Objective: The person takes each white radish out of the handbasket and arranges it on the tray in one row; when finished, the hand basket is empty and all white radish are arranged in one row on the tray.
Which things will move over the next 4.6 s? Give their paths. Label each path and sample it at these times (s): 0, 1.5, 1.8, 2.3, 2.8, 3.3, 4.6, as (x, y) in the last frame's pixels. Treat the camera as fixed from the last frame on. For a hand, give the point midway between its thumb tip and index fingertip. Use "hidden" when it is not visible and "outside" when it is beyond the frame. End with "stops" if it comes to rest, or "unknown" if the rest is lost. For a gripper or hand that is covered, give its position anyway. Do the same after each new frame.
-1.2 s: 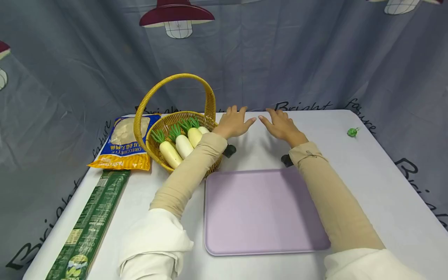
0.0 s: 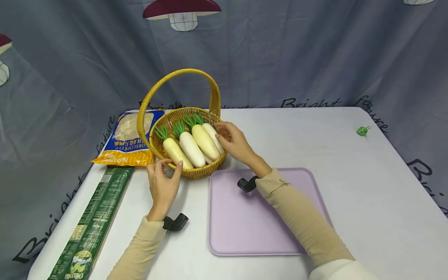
yellowish white radish: (205, 141) (201, 140) (203, 141) (205, 141) (209, 134) (217, 135) (219, 220)
right hand: (220, 129) (203, 136) (201, 136) (202, 134) (209, 125) (221, 124) (221, 215)

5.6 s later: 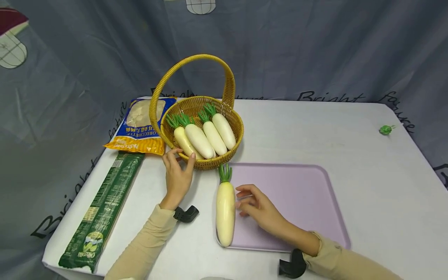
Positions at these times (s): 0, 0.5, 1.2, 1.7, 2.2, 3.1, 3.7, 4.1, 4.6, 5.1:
white radish: (199, 141) (199, 141) (199, 141) (200, 141) (200, 141) (201, 140) (204, 131) (219, 133) (246, 160) (253, 199)
right hand: (241, 197) (235, 151) (211, 124) (202, 129) (200, 131) (199, 132) (206, 120) (225, 121) (252, 149) (259, 190)

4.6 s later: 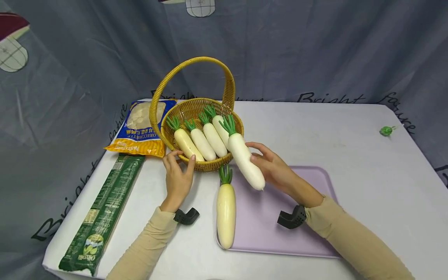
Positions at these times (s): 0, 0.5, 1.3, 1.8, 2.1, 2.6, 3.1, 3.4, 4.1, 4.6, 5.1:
white radish: (246, 161) (254, 200) (244, 212) stops
right hand: (252, 151) (260, 191) (250, 210) (252, 212) (256, 208) (256, 178) (247, 146) (243, 135) (228, 120) (223, 119) (224, 122)

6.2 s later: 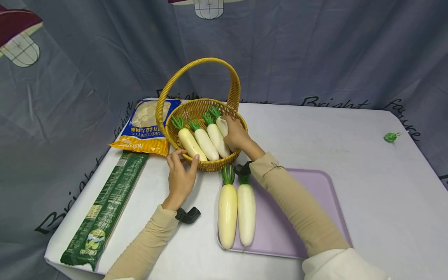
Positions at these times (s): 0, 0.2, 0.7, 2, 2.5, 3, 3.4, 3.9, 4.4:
white radish: (224, 129) (224, 129) (224, 128) (225, 132) (222, 130) (225, 127) (234, 128) (255, 155) (273, 193)
right hand: (229, 127) (229, 127) (227, 130) (223, 127) (224, 122) (229, 118) (241, 121) (264, 148) (279, 186)

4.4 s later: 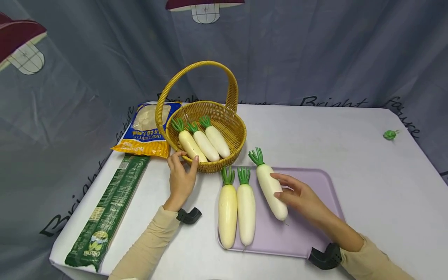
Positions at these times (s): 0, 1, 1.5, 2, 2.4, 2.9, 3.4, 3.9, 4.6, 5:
white radish: (272, 192) (265, 212) stops
right hand: (278, 185) (271, 208) (272, 204) (278, 178) (273, 158) (247, 134) (234, 116) (223, 125) (221, 131) (218, 129)

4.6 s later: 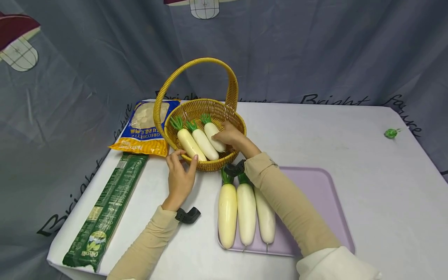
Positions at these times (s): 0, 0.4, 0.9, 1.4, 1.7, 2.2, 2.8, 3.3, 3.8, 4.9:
white radish: (215, 138) (213, 136) (212, 134) (212, 134) (211, 133) (222, 129) (276, 153) (294, 202) (287, 210) (283, 212)
right hand: (221, 130) (218, 127) (215, 128) (215, 127) (215, 125) (228, 121) (284, 148) (303, 194) (295, 207) (298, 196)

